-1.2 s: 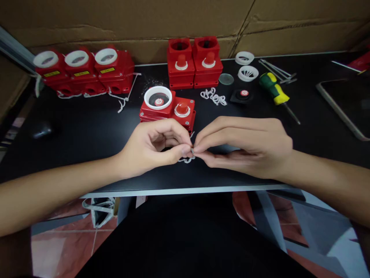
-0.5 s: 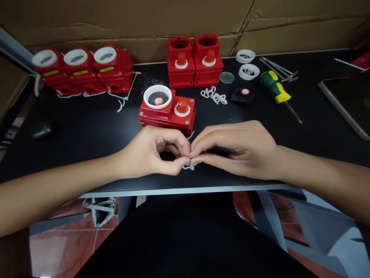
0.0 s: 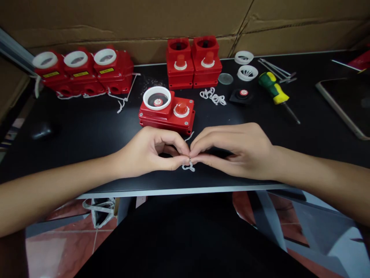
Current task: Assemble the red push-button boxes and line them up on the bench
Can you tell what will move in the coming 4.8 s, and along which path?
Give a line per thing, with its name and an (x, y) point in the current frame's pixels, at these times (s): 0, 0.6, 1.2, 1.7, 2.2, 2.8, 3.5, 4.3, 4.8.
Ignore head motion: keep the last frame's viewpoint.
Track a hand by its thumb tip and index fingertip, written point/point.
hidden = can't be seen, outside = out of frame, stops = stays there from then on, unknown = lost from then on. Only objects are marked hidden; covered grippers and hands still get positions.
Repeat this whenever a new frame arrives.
green and yellow screwdriver: (278, 93) (278, 93) (280, 91) hidden hidden hidden (213, 106) (305, 39) (287, 54)
white string with screw: (189, 165) (192, 156) (188, 151) (186, 145) (185, 144) (174, 125) (160, 112) (229, 78) (219, 81)
left hand: (190, 166)/(190, 162) (206, 157)/(188, 156) (198, 140)/(183, 145) (195, 135)/(181, 140) (193, 132)/(179, 139) (181, 119)/(168, 124) (169, 104)/(156, 112) (171, 132)/(184, 107) (171, 138)/(167, 101)
right hand: (193, 162)/(190, 162) (238, 84)/(246, 82) (255, 86)/(281, 80) (278, 51)/(277, 58) (289, 48)/(303, 61) (256, 88)/(280, 73) (214, 113)/(206, 112) (275, 37)/(275, 71) (261, 50)/(267, 75)

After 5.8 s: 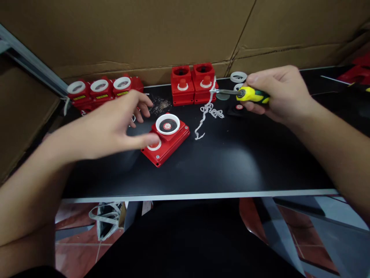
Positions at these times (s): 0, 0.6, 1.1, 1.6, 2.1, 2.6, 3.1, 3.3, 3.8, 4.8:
red push-button box with white ring: (165, 138) (156, 134) (156, 133) (158, 125) stops
green and yellow screwdriver: (246, 94) (223, 126) (218, 138) (220, 134) (220, 134) (218, 135) (219, 126) (219, 125) (218, 131) (217, 128)
white string with screw: (205, 114) (188, 138) (187, 144) stops
left hand: (160, 141)/(153, 111) (152, 153)/(152, 132) (156, 150)/(153, 126) (159, 148)/(154, 120) (159, 146)/(154, 119) (158, 147)/(155, 119) (160, 143)/(154, 115) (158, 142)/(155, 114) (159, 146)/(157, 116) (159, 143)/(155, 113)
right hand: (241, 83)/(244, 100) (215, 140)/(225, 138) (210, 152)/(226, 148) (212, 143)/(235, 142) (211, 141)/(230, 143) (211, 143)/(230, 144) (215, 135)/(216, 125) (216, 133)/(215, 126) (211, 138)/(207, 132) (212, 132)/(207, 126)

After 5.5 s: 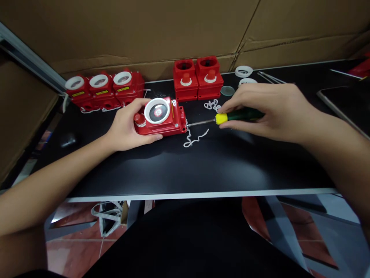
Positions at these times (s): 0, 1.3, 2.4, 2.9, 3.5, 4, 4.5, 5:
green and yellow screwdriver: (224, 118) (222, 124) (223, 126) (224, 121) (224, 124) (224, 120) (224, 124) (224, 121)
right hand: (221, 125)/(218, 119) (221, 121)/(213, 121) (218, 131)/(211, 126) (223, 127)/(217, 124) (219, 134)/(214, 121) (223, 123)/(209, 116) (223, 129)/(216, 121) (221, 125)/(212, 118)

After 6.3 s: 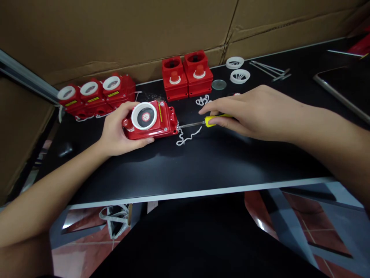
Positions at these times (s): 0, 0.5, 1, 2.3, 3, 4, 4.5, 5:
red push-button box with white ring: (150, 121) (150, 120) (151, 122) (139, 120) stops
green and yellow screwdriver: (211, 121) (213, 119) (212, 123) (202, 121) stops
white string with screw: (183, 139) (183, 139) (183, 139) (199, 138) (186, 151) (185, 142) (187, 148) (187, 143)
small metal hammer: hidden hidden hidden (270, 66) (257, 64) (201, 136) (200, 144) (198, 140)
left hand: (152, 145)/(144, 110) (152, 145)/(144, 109) (153, 146)/(144, 111) (189, 148)/(200, 138) (186, 150)/(185, 156) (195, 144)/(181, 154) (196, 149)/(183, 151) (198, 146)/(186, 148)
right hand: (211, 122)/(196, 116) (214, 123)/(204, 115) (209, 124)/(196, 116) (263, 54)/(262, 62) (260, 78)/(259, 76) (207, 134)/(211, 136) (206, 138)/(211, 142) (204, 138)/(213, 140)

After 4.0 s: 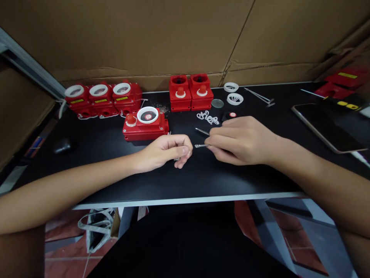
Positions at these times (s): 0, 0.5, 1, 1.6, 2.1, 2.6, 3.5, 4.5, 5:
white string with screw: (190, 149) (192, 154) (192, 150) (192, 150) (192, 150) (189, 148) (178, 139) (188, 131) (187, 130)
small metal hammer: (202, 146) (200, 153) (198, 149) (199, 149) (199, 150) (199, 151) (185, 145) (204, 143) (204, 143)
left hand: (201, 151)/(183, 160) (201, 156)/(186, 157) (203, 154)/(188, 155) (202, 153)/(188, 155) (206, 156)/(186, 154) (205, 160)/(192, 147) (187, 123)/(187, 119) (191, 141)/(193, 143) (193, 138)/(194, 135)
right hand: (208, 144)/(211, 146) (207, 148)/(210, 152) (205, 148)/(212, 151) (207, 148)/(214, 151) (205, 148)/(219, 153) (206, 149)/(219, 153) (197, 141)/(196, 141) (192, 125)/(190, 126) (196, 132)/(185, 125)

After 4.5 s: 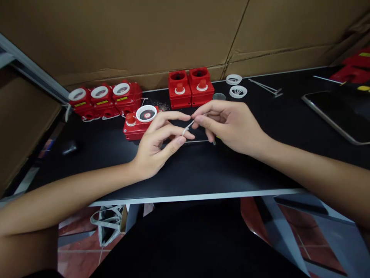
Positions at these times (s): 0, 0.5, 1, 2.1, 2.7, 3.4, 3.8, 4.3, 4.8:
white string with screw: (187, 127) (186, 127) (189, 133) (195, 129) (193, 132) (193, 141) stops
left hand: (189, 138)/(192, 140) (191, 135)/(194, 131) (196, 140)/(195, 135) (191, 143)/(195, 147) (192, 142)/(190, 145) (196, 144)/(193, 146) (195, 147)/(192, 148) (197, 145)/(192, 147) (196, 148)/(192, 147)
right hand: (191, 121)/(189, 123) (195, 129)/(183, 122) (189, 135)/(196, 129) (203, 116)/(198, 117) (199, 125)/(198, 126) (196, 137)/(193, 140) (192, 142)/(198, 143) (189, 144)/(198, 141) (189, 145)/(196, 141)

